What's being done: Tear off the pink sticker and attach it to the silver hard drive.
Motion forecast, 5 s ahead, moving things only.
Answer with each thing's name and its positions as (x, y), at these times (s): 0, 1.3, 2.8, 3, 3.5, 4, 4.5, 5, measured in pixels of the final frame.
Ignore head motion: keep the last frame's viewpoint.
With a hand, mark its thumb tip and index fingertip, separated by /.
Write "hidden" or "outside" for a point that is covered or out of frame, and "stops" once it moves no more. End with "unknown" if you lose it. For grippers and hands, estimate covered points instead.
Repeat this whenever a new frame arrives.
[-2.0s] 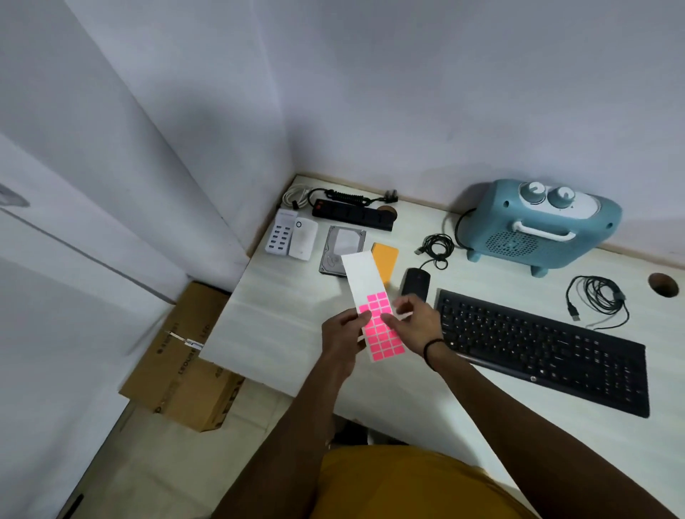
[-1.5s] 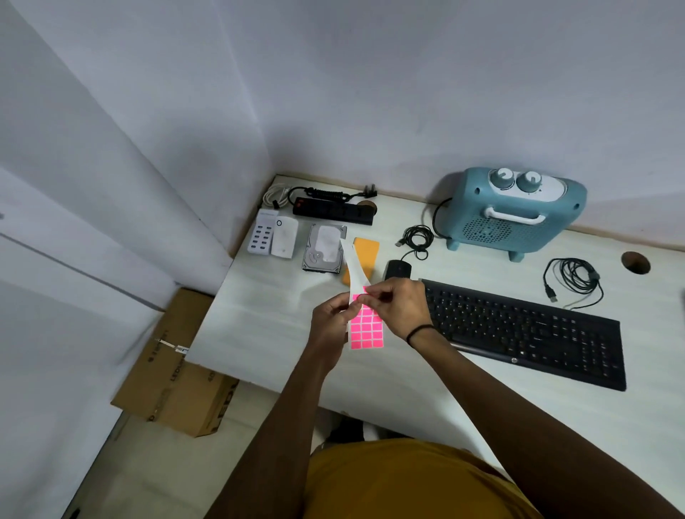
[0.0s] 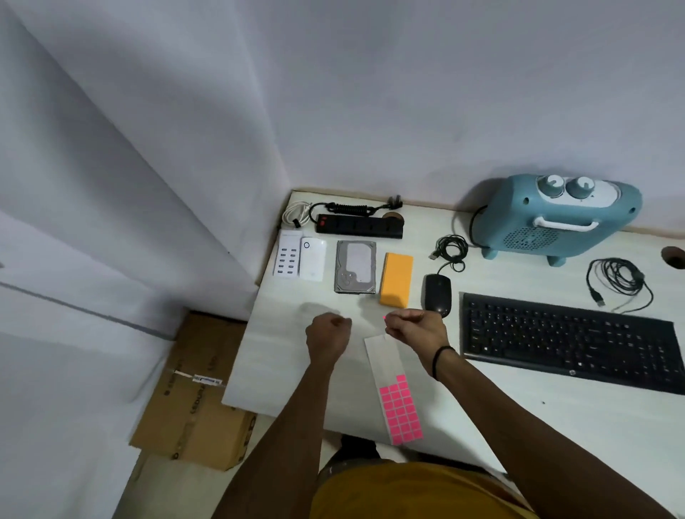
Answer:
silver hard drive: (355, 266) (358, 257) (391, 258) (390, 250) (392, 255) (373, 281) (354, 276) (358, 264)
small pink sticker: (387, 319) (402, 294) (405, 284) (406, 281) (391, 296) (379, 308) (354, 300) (356, 285)
left hand: (347, 317)/(348, 323) (379, 269)/(338, 255) (381, 258)/(377, 248) (380, 253)/(376, 238) (379, 256)/(378, 247) (358, 280)/(361, 269) (352, 285)/(342, 269) (351, 273)/(347, 265)
right hand: (385, 322)/(389, 319) (399, 299)/(403, 298) (403, 284)/(440, 268) (405, 276)/(442, 262) (400, 281)/(426, 291) (394, 291)/(397, 289) (372, 287)/(376, 286) (375, 275)/(374, 283)

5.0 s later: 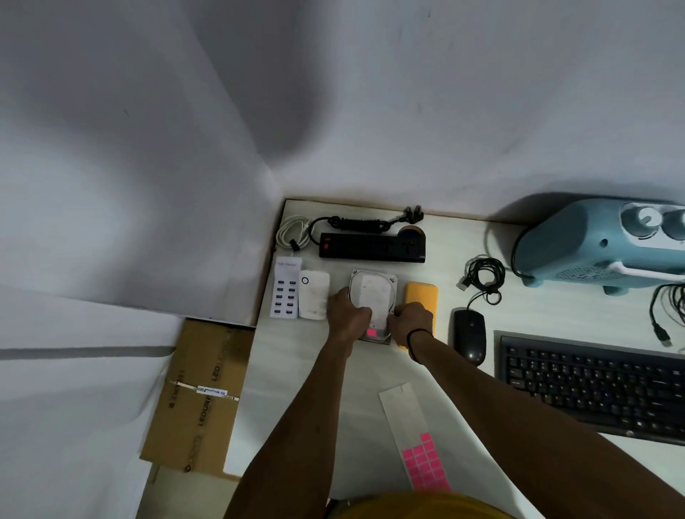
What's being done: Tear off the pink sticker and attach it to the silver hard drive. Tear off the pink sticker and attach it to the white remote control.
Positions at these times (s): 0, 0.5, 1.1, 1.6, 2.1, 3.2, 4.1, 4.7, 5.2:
sheet of pink stickers: (414, 442) (414, 442) (413, 425) (406, 439) (407, 438) (433, 384) (409, 433) stops
small pink sticker: (425, 437) (425, 437) (425, 423) (423, 430) (422, 438) (465, 402) (451, 419) (404, 381) (393, 346)
left hand: (364, 317)/(356, 299) (364, 319)/(348, 294) (413, 444)/(412, 420) (407, 494)/(413, 437) (413, 457)/(383, 420) (450, 416)/(452, 409) (410, 442)/(397, 441) (326, 323)/(303, 314) (329, 282)/(295, 265)
right hand: (394, 317)/(393, 327) (385, 321)/(387, 309) (445, 426)/(442, 424) (422, 455)/(423, 452) (428, 455)/(440, 444) (476, 412)/(472, 412) (462, 432)/(456, 428) (410, 391)/(407, 389) (396, 349)/(394, 349)

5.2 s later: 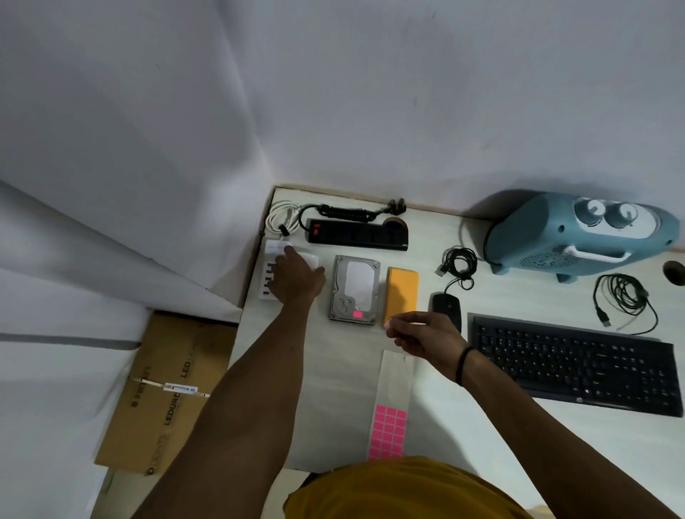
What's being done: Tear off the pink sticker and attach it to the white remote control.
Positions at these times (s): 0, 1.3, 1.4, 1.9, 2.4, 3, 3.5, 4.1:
white remote control: (304, 274) (443, 391) (451, 398) (471, 435) (483, 431) (448, 427) (351, 337) (315, 278)
small pink sticker: (387, 326) outside outside outside outside outside (370, 348) (315, 259)
left hand: (325, 270)/(292, 254) (449, 380)/(421, 339) (456, 384)/(424, 340) (459, 396)/(429, 350) (460, 386)/(430, 340) (407, 350)/(396, 335) (336, 307)/(337, 298) (313, 280)/(314, 273)
right hand: (393, 325)/(390, 327) (453, 361)/(455, 358) (456, 364)/(460, 361) (463, 376)/(482, 357) (463, 373)/(471, 357) (433, 359)/(433, 348) (359, 329)/(357, 311) (334, 303)/(334, 286)

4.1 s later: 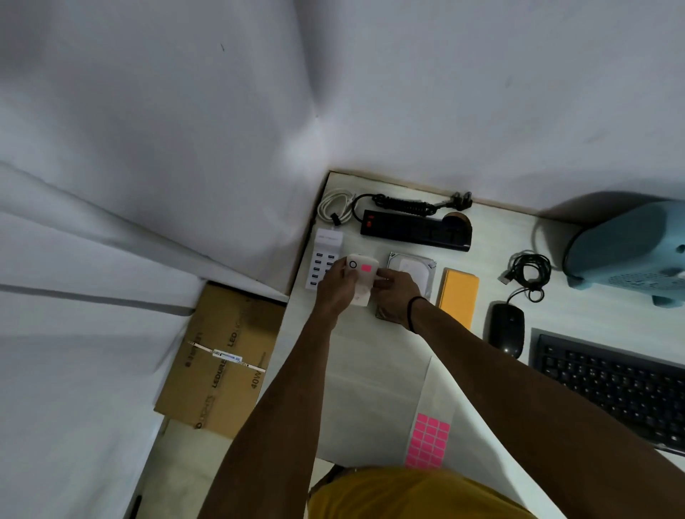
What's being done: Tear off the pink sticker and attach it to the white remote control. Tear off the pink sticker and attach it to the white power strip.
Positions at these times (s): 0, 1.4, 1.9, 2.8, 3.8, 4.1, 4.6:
sheet of pink stickers: (433, 415) (433, 415) (447, 418) (465, 394) (445, 436) stops
white remote control: (360, 279) (362, 293) stops
small pink sticker: hidden hidden hidden (476, 415) (479, 450) (437, 452) (362, 313)
left hand: (354, 271)/(355, 262) (433, 423)/(426, 431) (453, 441)/(445, 429) (468, 417)/(474, 410) (438, 435)/(431, 428) (378, 408)/(376, 405) (314, 270)/(312, 267)
right hand: (374, 296)/(375, 277) (439, 492)/(447, 425) (467, 444)/(467, 427) (483, 422)/(482, 411) (485, 455)/(479, 443) (439, 451)/(431, 441) (362, 324)/(372, 309)

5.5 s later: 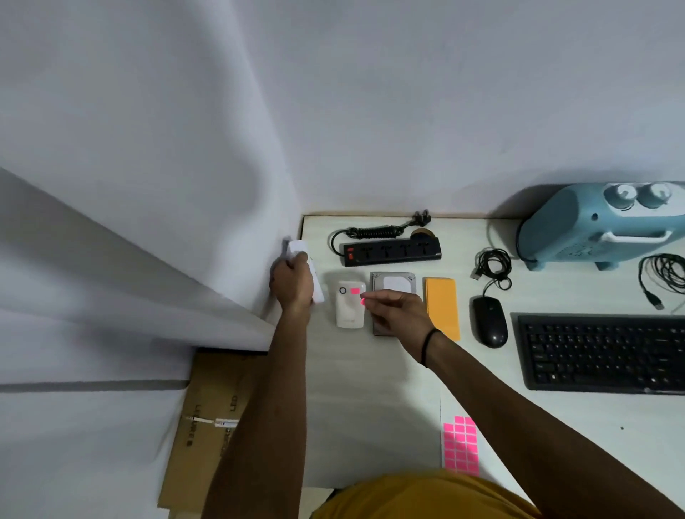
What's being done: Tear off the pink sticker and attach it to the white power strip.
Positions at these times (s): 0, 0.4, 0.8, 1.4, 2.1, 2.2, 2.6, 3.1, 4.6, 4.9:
white USB power strip with cord: (306, 272) (356, 361) outside outside (514, 513) (490, 496) (445, 428) (329, 315) (295, 285) (295, 285)
small pink sticker: (364, 301) (365, 277) (403, 327) (451, 351) (431, 355) (409, 334) (421, 332) hidden hidden hidden
left hand: (298, 255)/(299, 259) (308, 262)/(337, 245) (380, 306)/(423, 283) (437, 341)/(488, 322) (412, 341)/(455, 322) (404, 339)/(445, 317) (412, 343)/(429, 326) (343, 291)/(311, 276) (338, 288)/(320, 274) (394, 339)/(387, 320)
right hand: (365, 303)/(360, 296) (376, 284)/(389, 243) (413, 337)/(452, 270) (461, 361)/(530, 293) (437, 367)/(460, 321) (441, 357)/(452, 319) (415, 269)/(420, 296) (341, 240)/(342, 231) (337, 259)/(327, 247) (413, 307)/(407, 298)

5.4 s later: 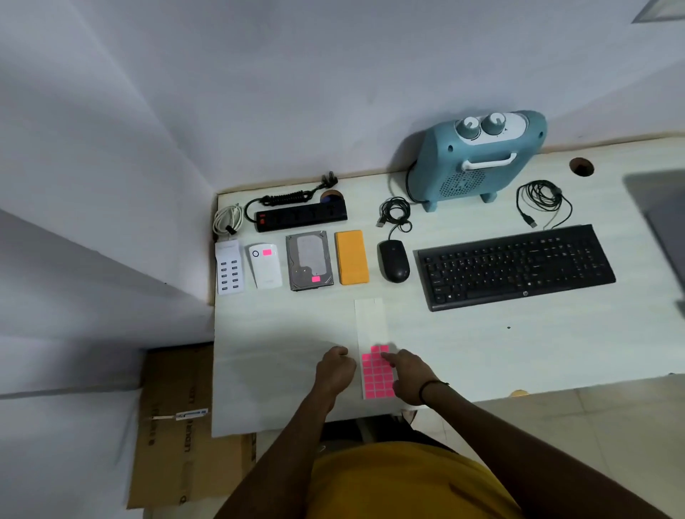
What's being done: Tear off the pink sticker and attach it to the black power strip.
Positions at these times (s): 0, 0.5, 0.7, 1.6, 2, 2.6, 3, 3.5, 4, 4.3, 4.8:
sheet of pink stickers: (375, 348) (375, 350) (373, 354) (367, 283) (373, 283) (374, 285) (367, 291) (357, 346) (361, 365) stops
small pink sticker: hidden hidden hidden hidden hidden (373, 294) (379, 288) (399, 326) (368, 315) (330, 256) (321, 217)
left hand: (352, 364)/(348, 350) (373, 359)/(374, 367) (369, 369)/(367, 370) (369, 309)/(375, 296) (366, 306)/(375, 302) (367, 299)/(375, 297) (354, 309)/(361, 307) (353, 357)/(350, 358) (337, 336)/(334, 339) (296, 259)/(295, 252) (290, 224)/(297, 187)
right hand: (396, 383)/(385, 353) (391, 390)/(380, 359) (389, 387)/(380, 361) (374, 300)/(377, 287) (376, 294)/(379, 287) (371, 296)/(379, 290) (382, 292)/(384, 294) (399, 328)/(400, 329) (365, 315)/(367, 315) (329, 259)/(332, 258) (319, 219)/(323, 220)

